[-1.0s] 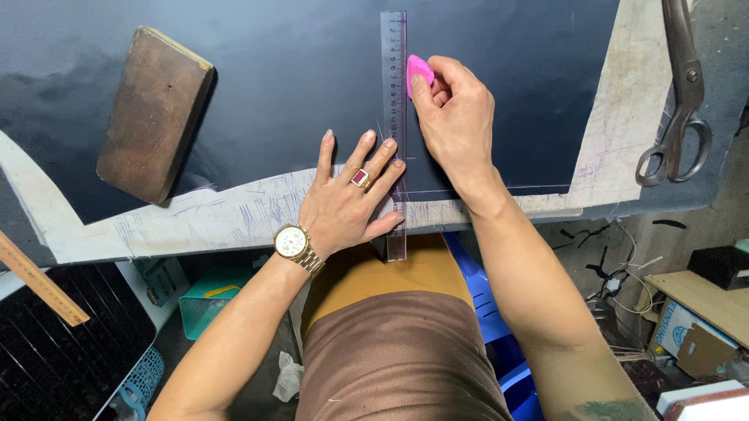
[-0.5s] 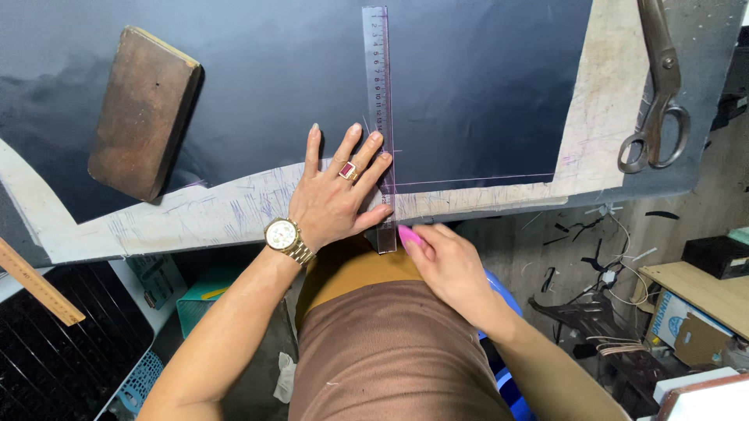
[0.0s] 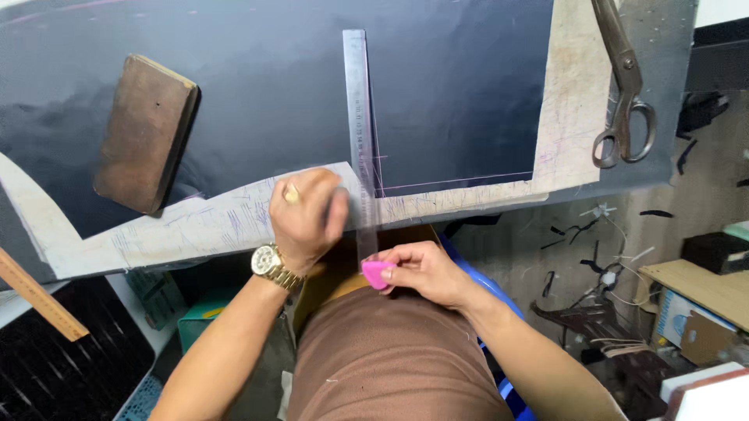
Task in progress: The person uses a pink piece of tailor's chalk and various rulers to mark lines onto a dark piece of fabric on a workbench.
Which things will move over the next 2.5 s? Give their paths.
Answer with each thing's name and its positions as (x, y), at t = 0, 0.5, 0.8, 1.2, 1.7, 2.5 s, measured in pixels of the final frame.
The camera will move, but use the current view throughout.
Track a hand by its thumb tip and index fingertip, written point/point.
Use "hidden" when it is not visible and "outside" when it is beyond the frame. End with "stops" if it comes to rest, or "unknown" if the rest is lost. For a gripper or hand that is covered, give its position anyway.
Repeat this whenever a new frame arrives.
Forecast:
clear plastic ruler: (360, 146) (301, 157) (336, 219) (378, 218) stops
pink tailor's chalk: (377, 274) (414, 229) (455, 132) (404, 120) (383, 123) (382, 121)
left hand: (346, 192)/(343, 176) (299, 192)/(291, 175) (343, 231)/(332, 216) (385, 221)/(367, 205) (382, 219)/(362, 203) (381, 216)/(363, 201)
right hand: (379, 276)/(377, 276) (416, 235)/(413, 235) (453, 143)/(449, 138) (406, 128)/(402, 124) (383, 126)/(380, 121) (384, 123)/(381, 118)

